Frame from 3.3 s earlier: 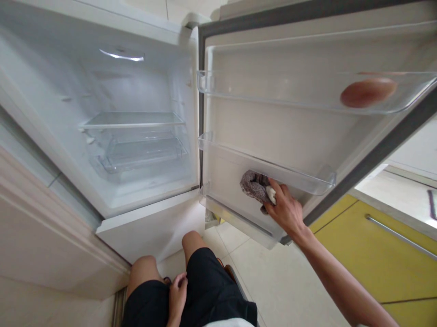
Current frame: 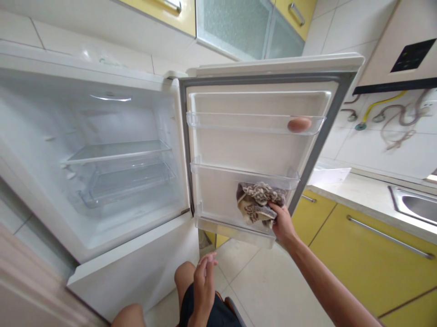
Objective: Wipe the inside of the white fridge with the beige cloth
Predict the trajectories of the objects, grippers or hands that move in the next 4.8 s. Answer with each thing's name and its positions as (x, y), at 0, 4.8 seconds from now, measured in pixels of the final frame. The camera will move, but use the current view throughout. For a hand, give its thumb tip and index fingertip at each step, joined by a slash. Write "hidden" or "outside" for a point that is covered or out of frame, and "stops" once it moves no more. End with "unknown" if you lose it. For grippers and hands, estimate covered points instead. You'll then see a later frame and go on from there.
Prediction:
beige and brown patterned cloth: (258, 203) (291, 159)
left hand: (209, 260)/(215, 260) (281, 165)/(284, 158)
right hand: (267, 202)/(268, 198) (322, 162)/(310, 166)

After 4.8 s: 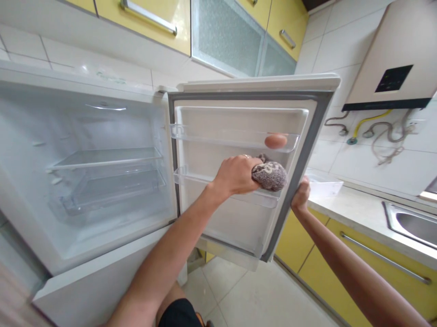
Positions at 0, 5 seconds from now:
beige and brown patterned cloth: (269, 174) (306, 148)
left hand: (258, 180)/(263, 172) (302, 172)/(305, 135)

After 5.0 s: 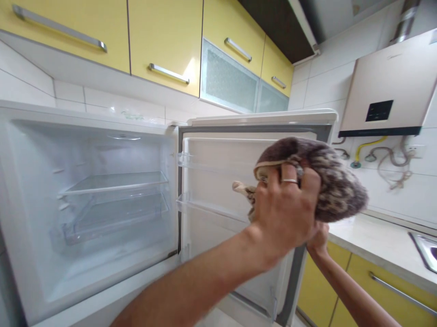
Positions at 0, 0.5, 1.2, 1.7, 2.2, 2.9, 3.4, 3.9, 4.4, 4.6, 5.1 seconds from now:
beige and brown patterned cloth: (311, 180) (290, 240) (217, 239) (306, 208) (310, 207) (156, 147) (157, 168) (208, 156) (240, 158) (254, 155) (189, 146)
left hand: (310, 203)/(307, 167) (271, 259)/(276, 220) (221, 248)/(214, 222) (205, 241)/(203, 216) (223, 214)/(230, 209) (231, 223)/(230, 209) stops

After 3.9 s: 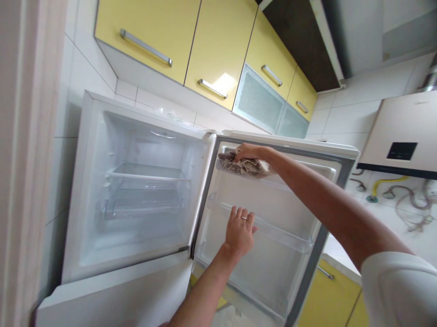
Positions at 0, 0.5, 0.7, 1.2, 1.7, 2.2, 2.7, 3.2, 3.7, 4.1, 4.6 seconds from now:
beige and brown patterned cloth: (242, 164) (273, 171) (285, 171) (227, 153) (245, 136) (287, 147) (418, 198) (262, 236) (180, 255) (101, 274) (100, 262)
left hand: (255, 227)/(253, 216) (255, 226)/(254, 216) (255, 226)/(253, 217) (254, 226)/(253, 215) (255, 226)/(254, 215) (254, 225)/(253, 214) (255, 225)/(254, 212) (219, 234)/(226, 220) (174, 291)/(164, 270) (109, 283)/(101, 274) (111, 258)/(88, 258)
right hand: (236, 162)/(235, 161) (264, 171)/(261, 169) (274, 169)/(266, 168) (233, 152)/(229, 152) (251, 134)/(246, 131) (293, 150)/(283, 141) (425, 202)/outside unknown

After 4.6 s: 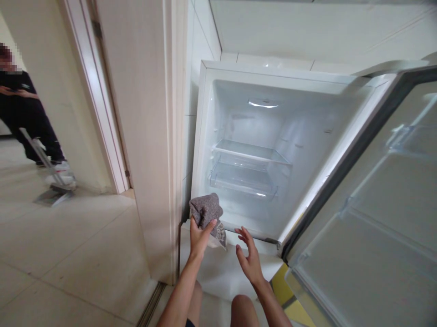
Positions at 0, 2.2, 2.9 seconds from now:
beige and brown patterned cloth: (208, 216) (262, 211) (233, 208)
left hand: (214, 218)/(201, 209) (259, 214)/(261, 211) (225, 212)/(230, 207)
right hand: (239, 245)/(242, 228) (246, 249)/(241, 243) (248, 249)/(243, 242)

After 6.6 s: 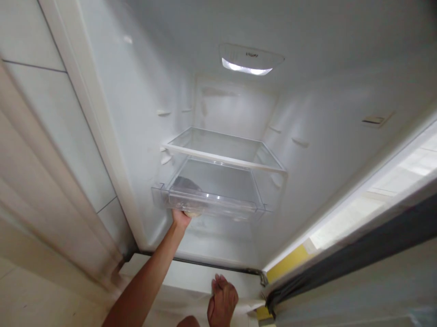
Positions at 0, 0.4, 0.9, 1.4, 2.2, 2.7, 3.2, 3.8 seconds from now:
beige and brown patterned cloth: hidden hidden hidden (207, 218) outside outside (207, 324) (240, 317)

